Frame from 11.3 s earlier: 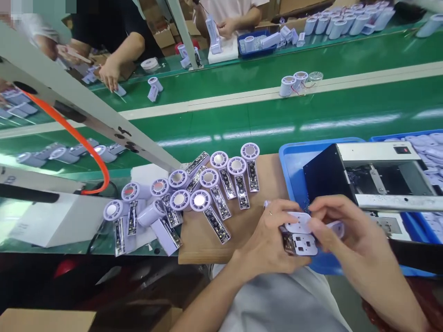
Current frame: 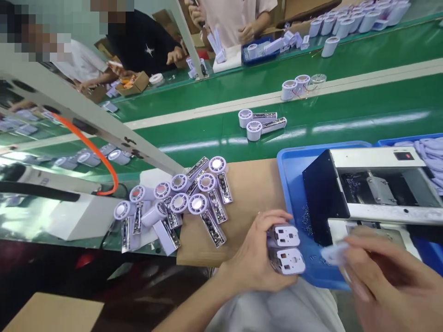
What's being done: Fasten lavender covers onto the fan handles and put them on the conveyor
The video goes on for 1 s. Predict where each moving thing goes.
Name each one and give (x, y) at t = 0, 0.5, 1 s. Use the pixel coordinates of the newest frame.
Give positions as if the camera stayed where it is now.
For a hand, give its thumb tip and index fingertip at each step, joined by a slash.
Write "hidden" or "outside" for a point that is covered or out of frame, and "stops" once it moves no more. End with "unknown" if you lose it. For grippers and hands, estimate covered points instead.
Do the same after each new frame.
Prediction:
lavender oval cover: hidden (287, 237) (298, 231)
lavender oval cover: hidden (318, 251) (342, 237)
left hand: (300, 272)/(289, 224) (306, 273)/(285, 232) (309, 260)/(297, 238)

